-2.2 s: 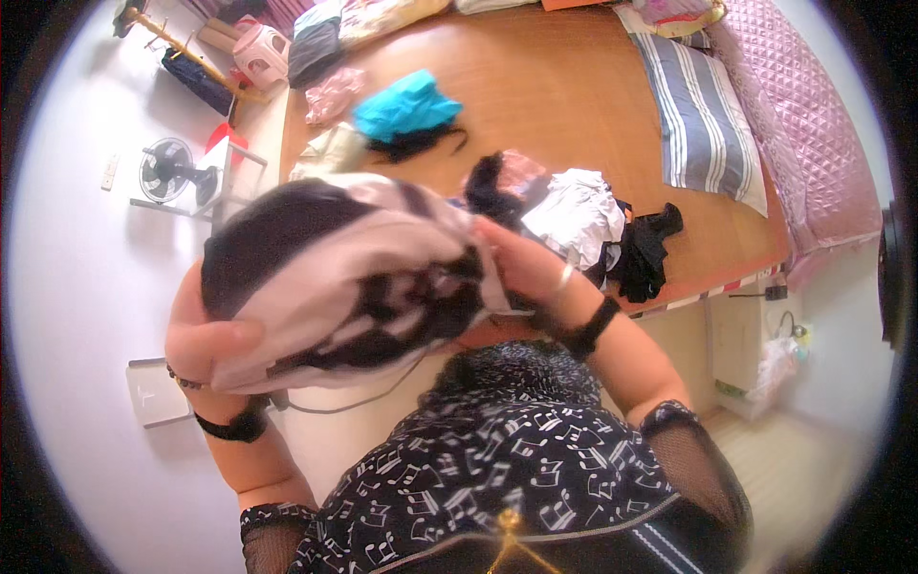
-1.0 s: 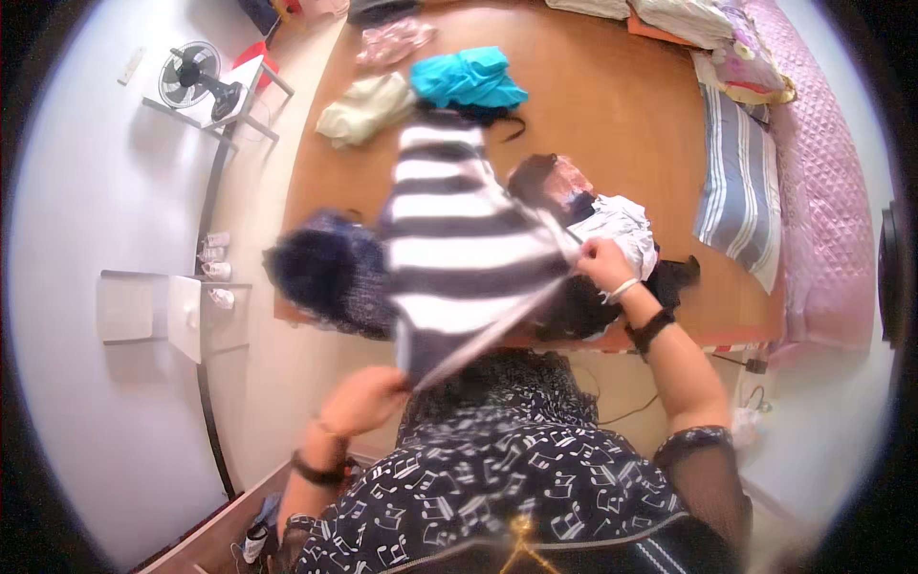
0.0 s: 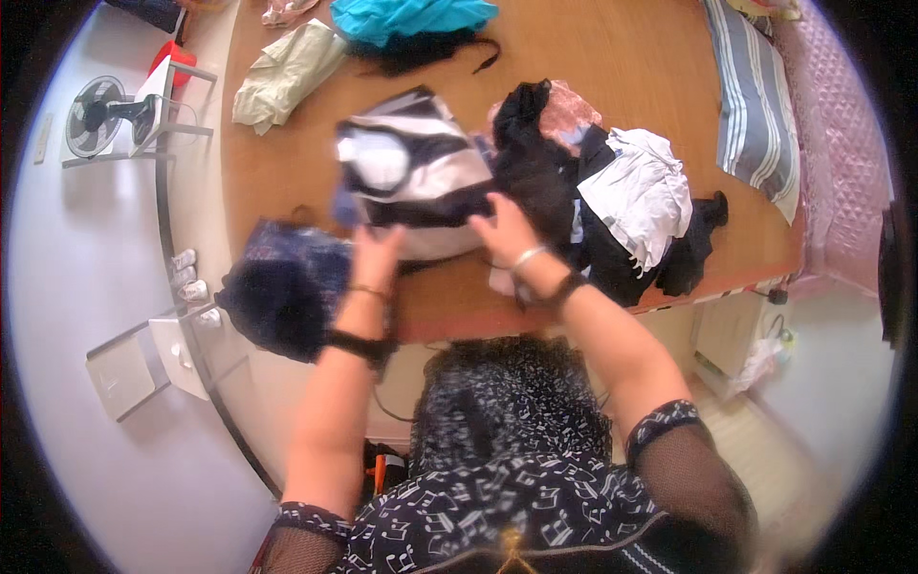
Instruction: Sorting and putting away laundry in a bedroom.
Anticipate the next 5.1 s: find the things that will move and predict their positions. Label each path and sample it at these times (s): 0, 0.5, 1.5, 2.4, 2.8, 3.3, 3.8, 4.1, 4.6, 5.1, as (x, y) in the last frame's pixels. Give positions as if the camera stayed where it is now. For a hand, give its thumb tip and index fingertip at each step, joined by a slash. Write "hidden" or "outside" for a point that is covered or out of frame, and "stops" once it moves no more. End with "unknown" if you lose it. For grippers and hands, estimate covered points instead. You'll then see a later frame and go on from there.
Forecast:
black and white striped top: (413, 175) (429, 205) (370, 170) (382, 158) stops
small black lacy garment: (528, 143) (528, 143) (537, 142) (508, 155) (548, 367) (370, 417) (382, 436) (356, 387) (334, 421) (511, 344)
left hand: (392, 227)/(363, 219) (419, 281)/(420, 286) (340, 178)/(315, 178) (518, 169)/(512, 166) (464, 353)/(491, 327) (462, 466)/(479, 449) (314, 435)/(309, 415) (306, 376)/(309, 353) (198, 462)/(179, 373) (452, 385)/(465, 351)
right hand: (474, 215)/(492, 191) (496, 246)/(504, 247) (560, 216)/(561, 183) (594, 222)/(591, 171) (578, 331)/(559, 313) (512, 401)/(453, 361) (440, 359)/(406, 338) (431, 399)/(401, 388) (397, 452)/(369, 389) (560, 204)/(520, 215)

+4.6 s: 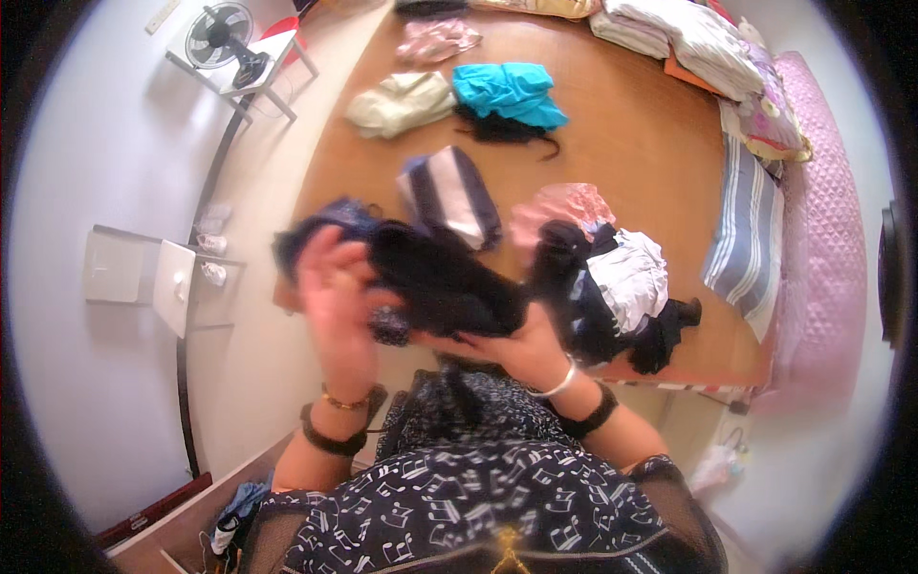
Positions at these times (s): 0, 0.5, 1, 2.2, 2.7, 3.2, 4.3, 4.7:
small black lacy garment: (442, 287) (516, 305) (486, 296) (389, 175) stops
white garment: (628, 278) (628, 278) (628, 278) (615, 276) (571, 252) (618, 285) (570, 289) (548, 283)
left hand: (333, 272)/(336, 225) (493, 320)/(502, 309) (530, 300)/(536, 288) (363, 183)/(357, 178) (576, 292)/(573, 245) (605, 307)/(600, 299) (559, 308)/(563, 280) (516, 273)/(527, 264)
right hand: (460, 333)/(461, 284) (577, 235)/(555, 237) (562, 328)/(568, 298) (634, 274)/(659, 277) (622, 308)/(627, 293) (639, 317)/(667, 295) (619, 295)/(613, 284) (557, 391)/(550, 389)

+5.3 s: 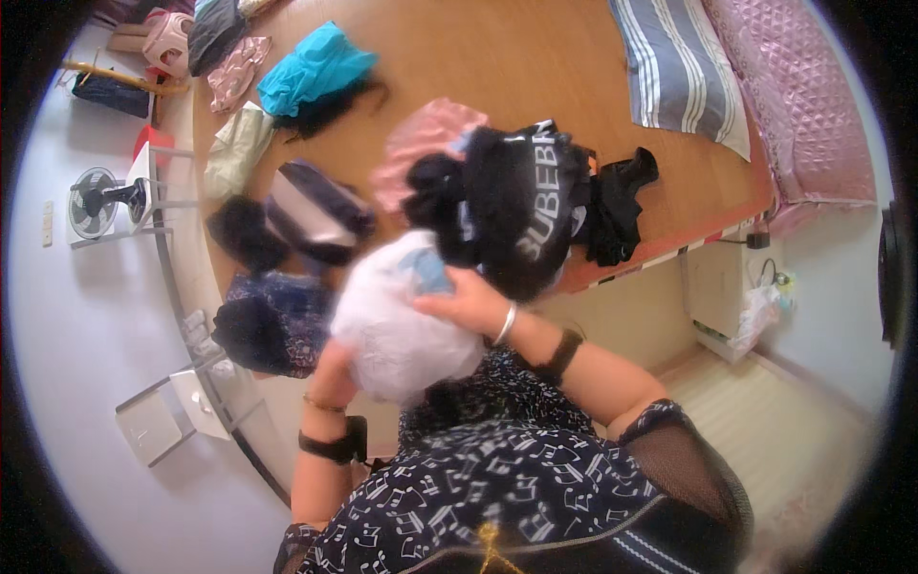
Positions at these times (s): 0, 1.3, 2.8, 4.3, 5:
white garment: (406, 316) (424, 268) (438, 285) stops
black shirt with white lettering and round logo: (524, 205) (547, 218) (359, 102) (362, 195) (273, 178)
left hand: (361, 345)/(367, 308) (406, 295)/(394, 262) unknown
right hand: (417, 292)/(418, 276) (619, 209)/(621, 194) (348, 280)/(345, 141) (140, 278)/(163, 166) (560, 88)/(531, 49)

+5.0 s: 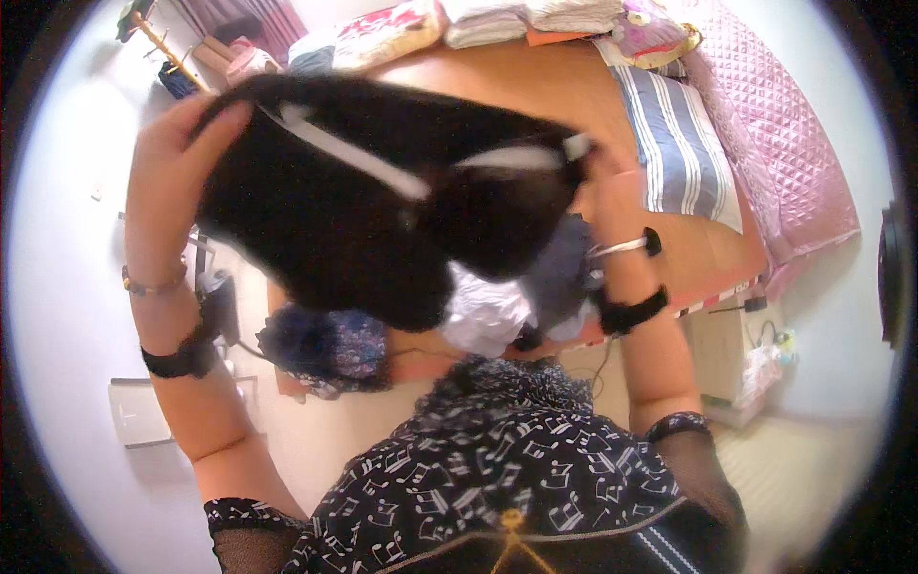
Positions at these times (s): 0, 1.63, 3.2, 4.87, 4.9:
black shirt with white lettering and round logo: (387, 194) (545, 186) (573, 133) (571, 243) (564, 258)
left hand: (228, 100)/(235, 98) (369, 58)/(378, 31) outside (512, 299)/(544, 291) (521, 336)/(549, 331)
right hand: (587, 149)/(575, 130) (658, 170)/(662, 145) (666, 187)/(670, 182) (682, 268)/(674, 261) (673, 297)/(664, 288)

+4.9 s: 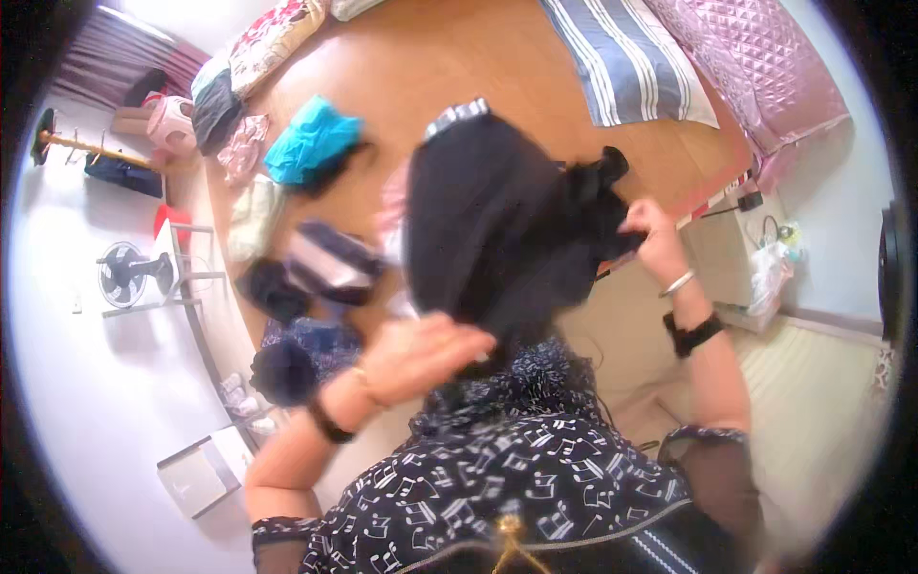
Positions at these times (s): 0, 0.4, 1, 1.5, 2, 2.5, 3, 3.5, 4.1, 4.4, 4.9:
black shirt with white lettering and round logo: (488, 237) (494, 262) (479, 220) (488, 222) (452, 180) (442, 256) (448, 258) (438, 263) (448, 270) stops
crumpled black garment: (608, 169) (608, 169) (608, 169) (608, 169) (591, 191) (622, 208) (505, 248) (508, 257) (524, 232) (536, 212) (592, 180)
dark pleated skirt: (556, 175) (556, 175) (556, 175) (556, 175) (556, 175) (556, 175) (556, 175) (500, 181) (522, 181) (532, 171) (609, 151)
left hand: (454, 350)/(482, 339) (498, 381)/(524, 371) (440, 214)/(420, 194) (439, 201)/(452, 216) (392, 185)/(415, 175) (426, 295)/(413, 280) (431, 273)/(436, 284) (410, 287)/(411, 283) (425, 297)/(421, 290) stops
right hand: (641, 235)/(627, 227) (514, 266)/(493, 259) (498, 210)/(513, 212) (515, 223)/(518, 223) (583, 220)/(604, 204) (640, 206)/(629, 196) (495, 248)/(518, 235) (516, 222)/(535, 210) (541, 204)/(560, 194) (573, 181)/(587, 160) (646, 171)/(653, 118)

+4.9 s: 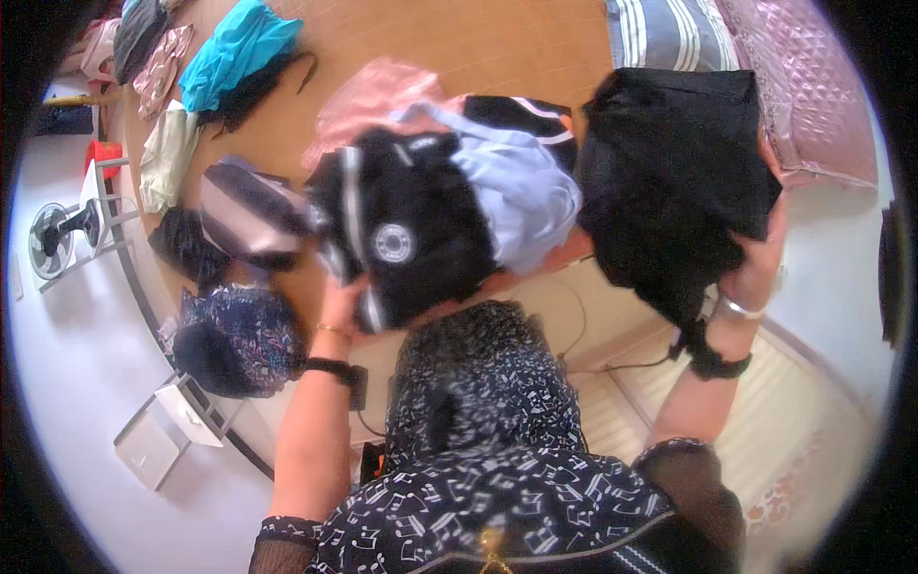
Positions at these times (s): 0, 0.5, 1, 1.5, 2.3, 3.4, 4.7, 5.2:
black shirt with white lettering and round logo: (402, 227) (403, 228) (394, 228) (387, 229) (388, 229) (388, 208) hidden (404, 274)
crumpled black garment: (663, 201) (490, 221) (546, 168) (547, 172) (636, 197) (527, 231) (352, 202) (369, 206)
dark pleated skirt: (681, 151) (506, 173) (559, 122) (563, 133) (666, 163) (589, 155) (404, 172) (403, 178)
light blue garment: (519, 194) (428, 113) (428, 118) (442, 104) (575, 98) (578, 100) (390, 232) (427, 245)
black shorts with white stripes and orange patch: (528, 122) (528, 122) (511, 156) (494, 191) (549, 194) (634, 177) stops
left hand: (369, 271)/(364, 254) (377, 267)/(377, 252) (372, 274)/(372, 261) (358, 277)/(358, 260) (354, 274)/(353, 259) (417, 262)/(408, 232) (335, 264)/(326, 247) (375, 269)/(351, 225)
right hand: (735, 219)/(760, 142) (521, 210)/(562, 191) (593, 166)/(588, 151) (587, 168)/(587, 163) (682, 199)/(686, 182) (546, 245)/(559, 193) (377, 246)/(375, 224) (547, 209)/(552, 200)

